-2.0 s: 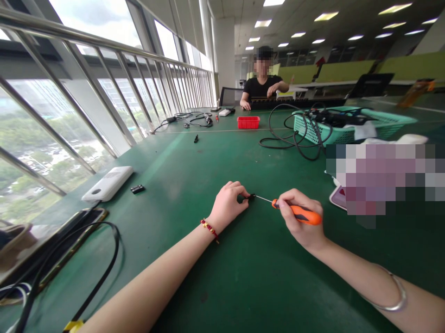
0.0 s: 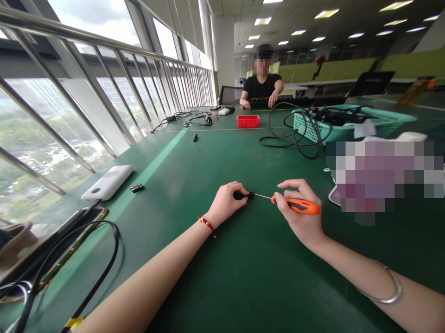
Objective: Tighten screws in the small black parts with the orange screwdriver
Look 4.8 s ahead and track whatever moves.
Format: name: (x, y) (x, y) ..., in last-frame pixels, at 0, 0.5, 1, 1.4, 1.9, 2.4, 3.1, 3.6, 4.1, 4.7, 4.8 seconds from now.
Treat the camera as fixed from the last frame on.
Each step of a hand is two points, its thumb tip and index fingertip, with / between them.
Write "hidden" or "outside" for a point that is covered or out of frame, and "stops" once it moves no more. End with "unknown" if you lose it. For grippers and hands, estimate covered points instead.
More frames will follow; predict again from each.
orange and black screwdriver: (294, 204) (294, 205) (293, 206) (292, 205) (291, 206) (290, 202) (288, 200) (281, 198) (280, 199) (271, 199) (270, 199)
right hand: (275, 196)/(281, 189) (274, 196)/(278, 192) (275, 196)/(277, 194) (274, 197)/(277, 192) (273, 199)/(275, 195) (275, 196)/(279, 188) (273, 194)/(273, 194) (269, 197)/(267, 194) (266, 197)/(264, 196) (261, 201)/(259, 199) (261, 201)/(258, 199)

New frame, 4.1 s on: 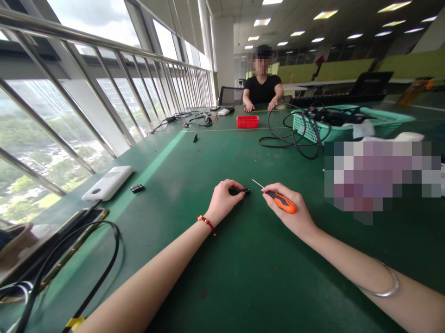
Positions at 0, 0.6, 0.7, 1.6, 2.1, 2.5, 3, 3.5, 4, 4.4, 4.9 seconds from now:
orange and black screwdriver: (279, 199) (270, 199) stops
small black part: (240, 191) (248, 197) (247, 197) (227, 193) (165, 199) (165, 199) (166, 198) (206, 198) (250, 198) stops
left hand: (243, 193)/(244, 192) (251, 200)/(252, 198) (251, 200)/(252, 198) (228, 197)/(229, 197) (163, 198)/(159, 198) (165, 200)/(161, 200) (167, 200)/(163, 200) unknown

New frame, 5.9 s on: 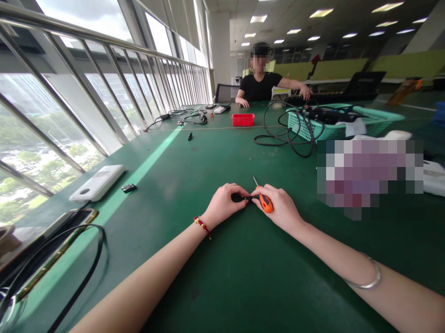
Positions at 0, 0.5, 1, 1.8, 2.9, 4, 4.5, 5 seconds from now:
orange and black screwdriver: (264, 200) (264, 200) (281, 201) (276, 202) (275, 211) (273, 210) (271, 203) (273, 212)
left hand: (246, 201)/(250, 199) (244, 202)/(250, 199) (239, 196)/(243, 192) stops
right hand: (255, 200)/(253, 199) (255, 201)/(253, 198) (264, 199)/(270, 201) (262, 199)/(266, 200) (260, 205)/(268, 187) (259, 206)/(263, 190) (260, 207)/(268, 185) (258, 208)/(266, 186)

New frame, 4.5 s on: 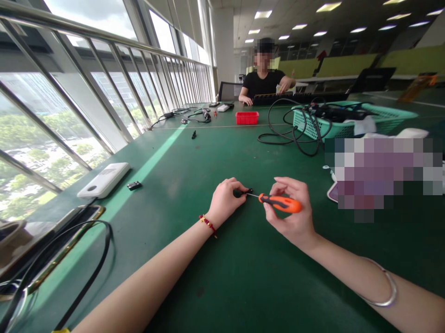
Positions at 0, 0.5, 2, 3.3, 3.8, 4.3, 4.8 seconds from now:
orange and black screwdriver: (277, 202) (280, 212) (288, 202) (288, 200) (288, 198) stops
right hand: (266, 206)/(275, 183) (264, 207)/(273, 185) (273, 196)/(274, 196) (270, 194)/(275, 186) (270, 193)/(275, 187) (271, 193)/(279, 183) (270, 193)/(278, 181)

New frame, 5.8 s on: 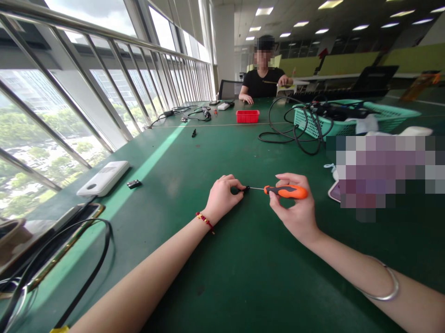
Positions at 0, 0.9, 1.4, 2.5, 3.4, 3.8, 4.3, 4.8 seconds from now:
orange and black screwdriver: (284, 191) (285, 190) (287, 202) (286, 195) stops

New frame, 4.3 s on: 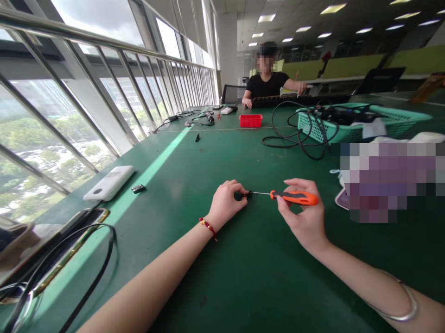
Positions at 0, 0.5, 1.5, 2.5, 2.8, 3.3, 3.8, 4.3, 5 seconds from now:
orange and black screwdriver: (292, 197) (291, 200) (288, 201) (286, 202) (284, 204) (282, 206) stops
small black part: (245, 194) (245, 194) (241, 192) (240, 195) (203, 197) (170, 199) (171, 198) (172, 198) (185, 200)
left hand: (244, 199)/(247, 198) (244, 198)/(248, 197) (242, 196)/(244, 194) (241, 199)/(243, 199) (204, 203)/(204, 202) (172, 198)/(168, 197) (176, 200)/(171, 199) (175, 200)/(172, 200) (189, 200)/(186, 201)
right hand: (277, 198)/(286, 186) (275, 200)/(282, 188) (275, 201)/(275, 194) (274, 200)/(274, 194) (272, 204)/(271, 198) (269, 206)/(270, 200) stops

